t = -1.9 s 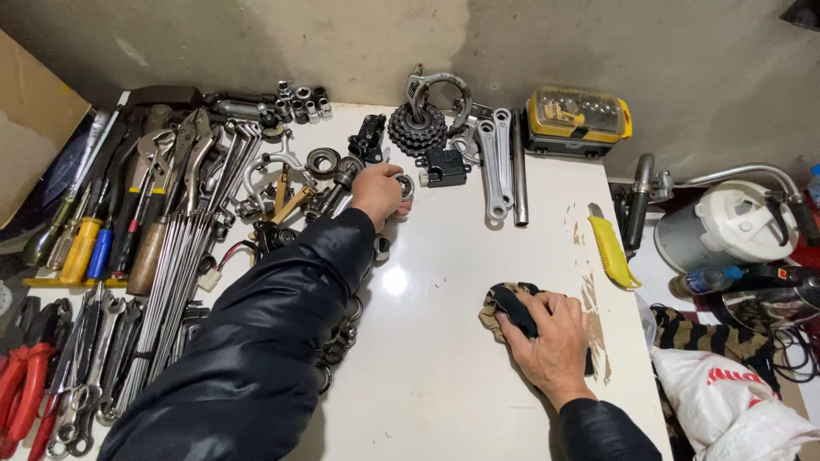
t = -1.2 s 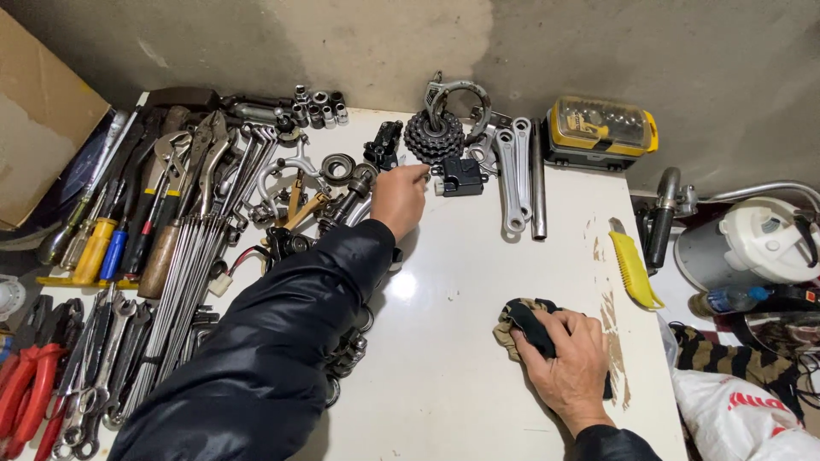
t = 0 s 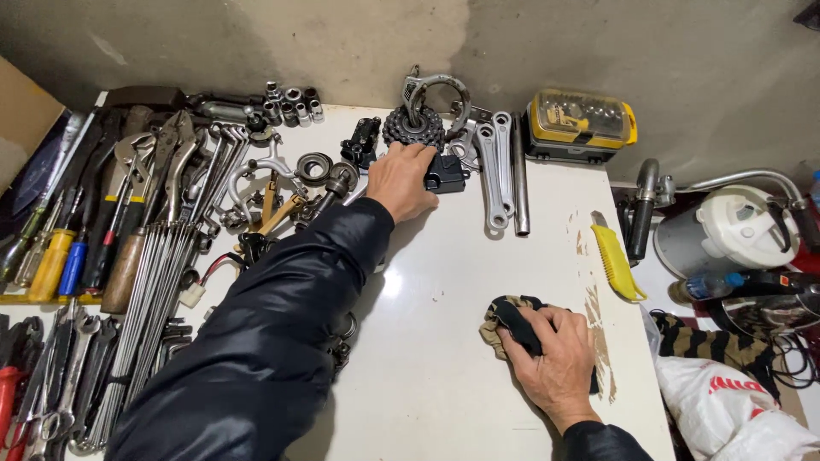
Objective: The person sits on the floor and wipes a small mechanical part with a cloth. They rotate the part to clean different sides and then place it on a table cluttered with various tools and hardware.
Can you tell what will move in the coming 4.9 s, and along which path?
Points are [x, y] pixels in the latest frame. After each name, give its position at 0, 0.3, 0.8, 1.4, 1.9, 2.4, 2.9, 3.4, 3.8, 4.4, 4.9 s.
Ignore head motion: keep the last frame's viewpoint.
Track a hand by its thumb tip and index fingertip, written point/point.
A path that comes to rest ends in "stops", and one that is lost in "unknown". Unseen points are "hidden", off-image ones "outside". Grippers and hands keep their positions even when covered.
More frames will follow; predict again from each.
camouflage cloth: [510, 324] [510, 323] [510, 324] [510, 323] [512, 325] [495, 315] [493, 327] [500, 328] [505, 330] [500, 336] [494, 343]
dark round bearing cup: hidden hidden hidden [416, 178] [400, 182] stops
left hand: [435, 202]/[432, 149] [444, 195]/[445, 157] [426, 183]/[434, 157] [397, 173]/[404, 175] [402, 232]/[410, 192] [261, 393]/[273, 424] [188, 350]/[209, 343] [192, 374]/[208, 371] [174, 364]/[192, 357] [223, 394]/[220, 365] [265, 410]/[242, 377]
right hand: [502, 331]/[516, 311] [502, 329]/[515, 311] [502, 329]/[516, 311] [503, 328]/[515, 311] [503, 330]/[517, 310] [487, 322]/[511, 304] [492, 343]/[501, 299] [493, 347]/[504, 292] [501, 352]/[507, 294] [500, 359]/[511, 305] [493, 366]/[502, 313]

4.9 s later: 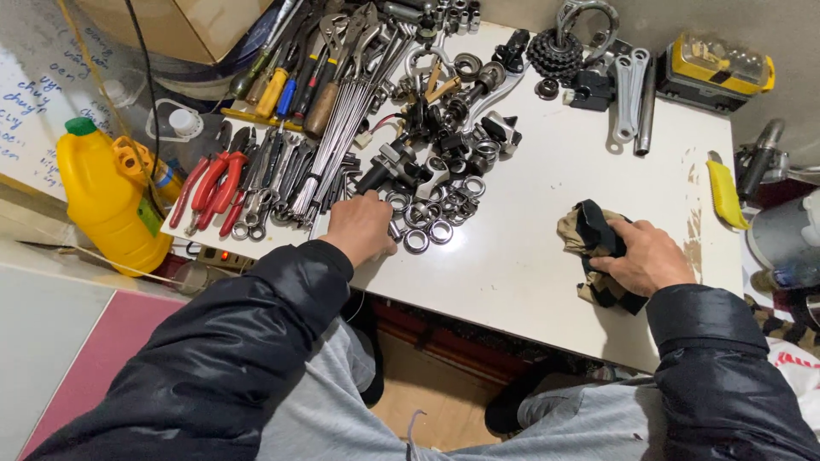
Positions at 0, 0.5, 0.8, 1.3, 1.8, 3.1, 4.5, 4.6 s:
short silver bolt: hidden hidden hidden hidden hidden [481, 257] [464, 250] [464, 250]
left hand: [394, 251]/[380, 224] [404, 246]/[391, 211] [395, 233]/[397, 217] [402, 218]/[390, 218] [379, 190]/[374, 188] [473, 257]/[450, 245] [480, 170]/[468, 173] [482, 170]/[467, 172]

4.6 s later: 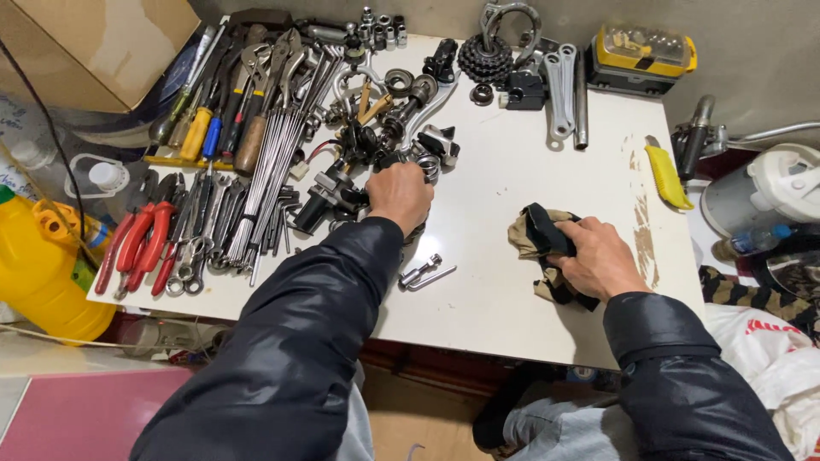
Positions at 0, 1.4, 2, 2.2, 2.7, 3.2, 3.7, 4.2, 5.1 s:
camouflage cloth: [545, 246] [488, 248] [480, 267] [481, 264] [484, 248] [456, 231] [467, 236] [457, 235] [470, 241]
left hand: [426, 186]/[411, 189] [461, 236]/[464, 229] [464, 248]/[460, 244] [460, 242]/[460, 245] [464, 243]/[462, 235] [437, 226]/[461, 215] [457, 239]/[461, 222] [452, 223]/[460, 229] [461, 234]/[460, 222]
right hand: [561, 258]/[558, 223] [482, 255]/[484, 220] [477, 240]/[468, 217] [464, 264]/[467, 237] [483, 233]/[487, 228] [460, 234]/[472, 210] [470, 175]/[460, 218] [456, 186]/[446, 186] [478, 177]/[465, 204]

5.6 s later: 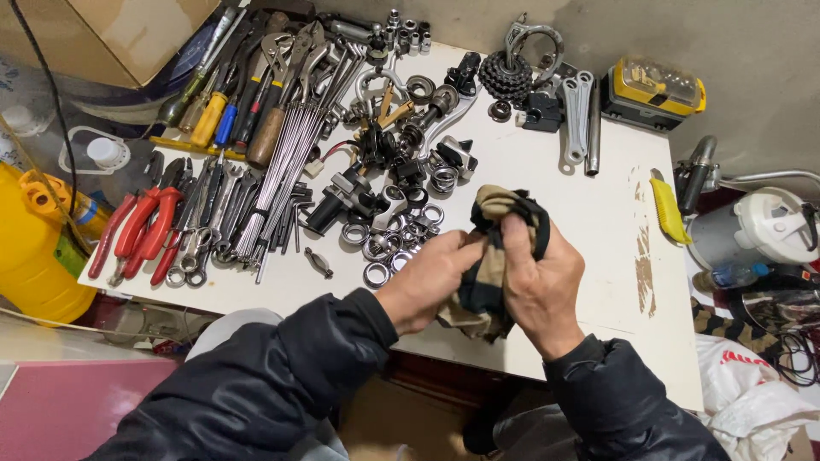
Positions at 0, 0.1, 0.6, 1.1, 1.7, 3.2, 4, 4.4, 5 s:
camouflage cloth: [496, 256] [495, 253] [508, 268] [518, 241] [517, 253] [534, 235] [509, 245] [519, 242] [496, 245]
steel bearing ring: hidden hidden [499, 243] [485, 230] [495, 253] [496, 220] [489, 233] [488, 225] hidden
left hand: [494, 246]/[492, 256] [496, 253]/[500, 267] [504, 251]/[494, 241] [476, 221]/[491, 220] [496, 242]/[508, 255] [496, 237]/[493, 203] [494, 243]/[496, 213] [494, 236]/[495, 204] [469, 239]/[481, 238]
right hand: [502, 211]/[488, 210] [490, 212]/[486, 214] [521, 200]/[500, 232] [541, 211]/[513, 215] [513, 212]/[511, 208] [575, 201]/[534, 193] [530, 218]/[506, 206] [534, 238]/[512, 217] [492, 225]/[492, 213]

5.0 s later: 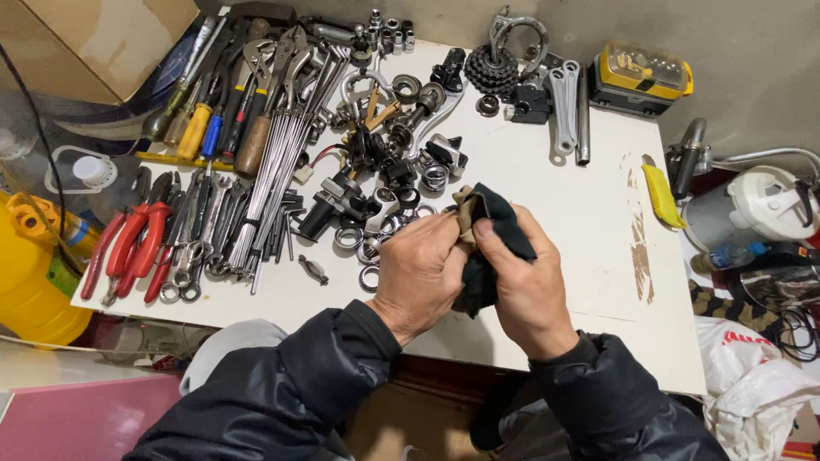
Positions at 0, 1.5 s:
camouflage cloth: [484, 241] [507, 239]
left hand: [457, 236]/[469, 234] [490, 253]/[482, 217]
right hand: [479, 220]/[478, 209] [511, 215]/[506, 210]

